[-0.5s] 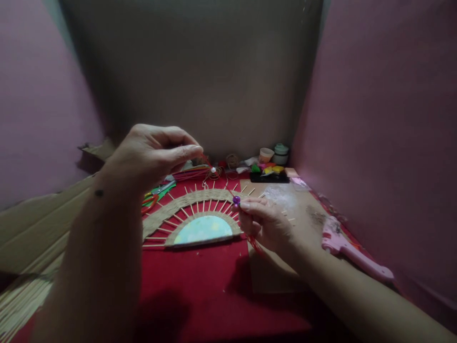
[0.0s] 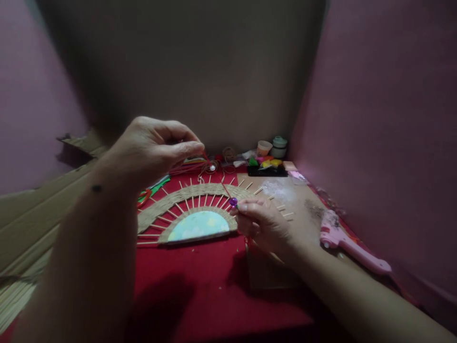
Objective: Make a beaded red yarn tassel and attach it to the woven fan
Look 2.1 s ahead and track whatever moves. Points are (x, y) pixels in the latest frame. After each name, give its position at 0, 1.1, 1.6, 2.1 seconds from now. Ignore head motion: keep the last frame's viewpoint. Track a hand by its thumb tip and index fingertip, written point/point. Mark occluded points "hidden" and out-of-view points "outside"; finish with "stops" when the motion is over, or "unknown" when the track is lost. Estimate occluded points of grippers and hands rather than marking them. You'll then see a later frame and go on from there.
red yarn tassel with purple bead: (234, 204) (228, 201) (226, 198) (223, 194)
right hand: (238, 207)/(235, 216) (239, 216)/(227, 212) (249, 204)/(236, 204) (250, 191)/(251, 204)

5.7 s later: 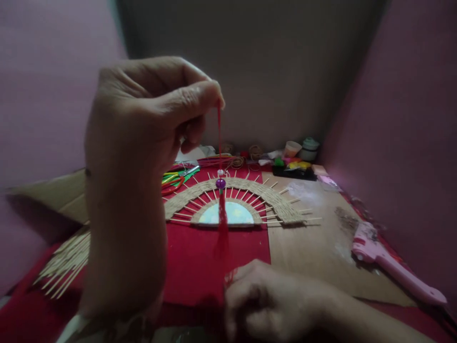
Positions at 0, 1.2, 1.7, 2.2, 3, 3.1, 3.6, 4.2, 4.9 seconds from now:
red yarn tassel with purple bead: (221, 192) (238, 201) (240, 185) (202, 177) (227, 201) (240, 207) (258, 222) (251, 206) (247, 220)
left hand: (218, 88)/(224, 96) (249, 116)/(253, 125) (223, 96)/(226, 101) (194, 84)/(197, 88) (240, 123)/(239, 132) (247, 129)/(247, 139) (241, 140)/(238, 148) (221, 181)/(226, 184) (223, 222)/(220, 230)
right hand: (248, 331)/outside (244, 199)/(231, 192) (244, 221)/(233, 222) (246, 256)/(235, 246) (292, 190)/(283, 178) (265, 184)/(263, 164) (258, 176)/(256, 179) (268, 170)/(269, 171) (277, 201)/(280, 198)

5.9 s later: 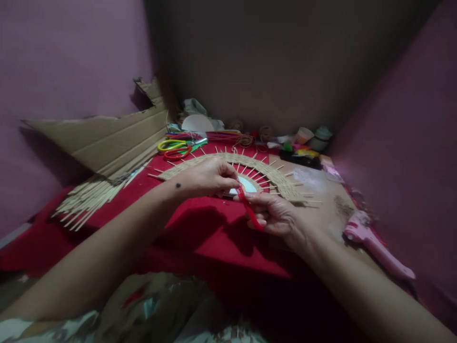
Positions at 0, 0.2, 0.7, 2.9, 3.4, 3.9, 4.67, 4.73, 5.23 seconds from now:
red yarn tassel with purple bead: (251, 212) (248, 211) (246, 203) (258, 206) (256, 210) (271, 195) (269, 194) (269, 194) (266, 201)
scissors with yellow and red handles: (178, 148) (178, 148) (171, 145) (204, 208) (189, 208) (169, 170) (176, 157) stops
red yarn scraps: hidden hidden hidden hidden (238, 227) (238, 227) (238, 227) (238, 227) (173, 270)
left hand: (239, 187)/(237, 194) (237, 188)/(234, 194) (175, 143)/(176, 143) (200, 222)/(195, 227) (181, 222)/(171, 232) (167, 184)/(160, 184) (209, 177)/(209, 176) (225, 206)/(230, 204) (179, 258)/(162, 272)
right hand: (241, 197)/(243, 200) (239, 198)/(236, 203) (237, 196)/(237, 202) (248, 201)/(248, 204) (245, 201)/(250, 208) (268, 183)/(265, 187) (266, 181)/(262, 184) (266, 180)/(262, 183) (262, 187)/(257, 190)

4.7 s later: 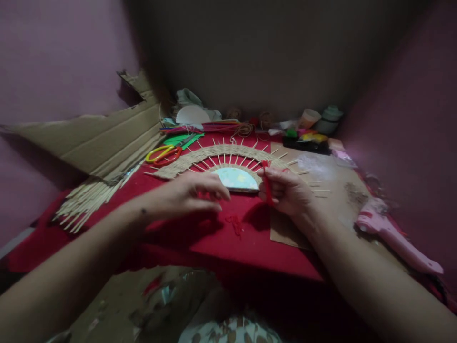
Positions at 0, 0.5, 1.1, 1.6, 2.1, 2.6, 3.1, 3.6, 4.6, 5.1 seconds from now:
red yarn tassel with purple bead: (267, 186) (263, 194) (251, 200) (254, 204) (238, 201) (246, 219) (255, 216) (250, 216) (255, 215) (254, 215)
red yarn scraps: (234, 224) (166, 271) hidden hidden hidden hidden hidden hidden hidden hidden
left hand: (220, 202)/(225, 199) (172, 258)/(156, 273) (187, 199)/(192, 198) (249, 188)/(239, 196) (217, 194)/(208, 201) (207, 200)/(205, 203) (274, 182)/(270, 186) (260, 160)/(256, 164) (258, 172)/(263, 173) (255, 172)/(248, 178)
right hand: (263, 171)/(259, 174) (258, 178)/(253, 182) (242, 192)/(240, 198) (238, 199)/(239, 202) (258, 170)/(251, 169) (253, 174)/(245, 176) (243, 186)/(246, 200) (251, 175)/(249, 179) (253, 176)/(253, 179) (251, 179)/(251, 180)

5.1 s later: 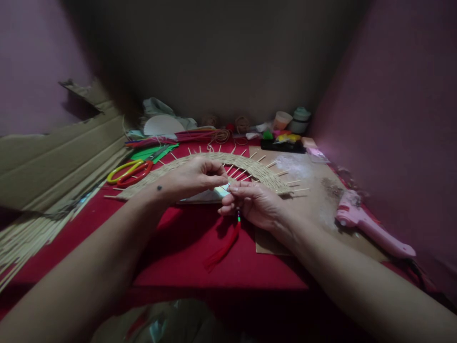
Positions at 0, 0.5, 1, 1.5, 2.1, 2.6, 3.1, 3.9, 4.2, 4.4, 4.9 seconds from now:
red yarn tassel with purple bead: (236, 230) (238, 226) (239, 223) (238, 221) (236, 222) (235, 224) (235, 225) (235, 228) (237, 225) (238, 223) (239, 221)
left hand: (232, 181)/(226, 188) (228, 190)/(223, 195) (233, 181)/(236, 182) (233, 187)/(239, 187) (235, 181)/(236, 182) (227, 184)/(227, 187) (228, 184)/(225, 188) (230, 183)/(229, 186) (229, 183)/(228, 187) (229, 183)/(230, 188) (229, 182)/(234, 184)
right hand: (229, 189)/(229, 190) (230, 186)/(233, 188) (232, 183)/(235, 186) (235, 184)/(239, 185) (232, 182)/(234, 187) (229, 186)/(233, 191) (230, 186)/(233, 190) (226, 192)/(232, 196) (230, 186)/(235, 191) (231, 184)/(235, 189) (234, 181)/(236, 185)

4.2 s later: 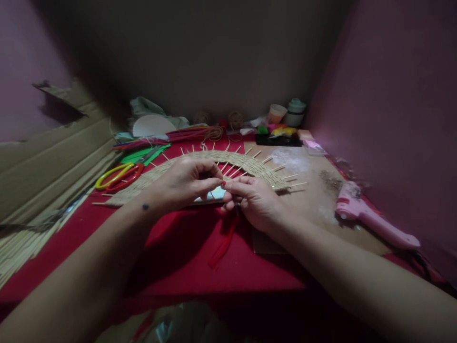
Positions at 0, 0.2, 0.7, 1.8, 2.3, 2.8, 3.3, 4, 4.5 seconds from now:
left hand: (221, 182)/(221, 186) (222, 182)/(224, 187) (221, 182)/(228, 183) (231, 188)/(230, 182) (233, 189)/(230, 182) (226, 185)/(225, 190) (224, 181)/(224, 185) (226, 181)/(228, 184) (227, 185)/(228, 181)

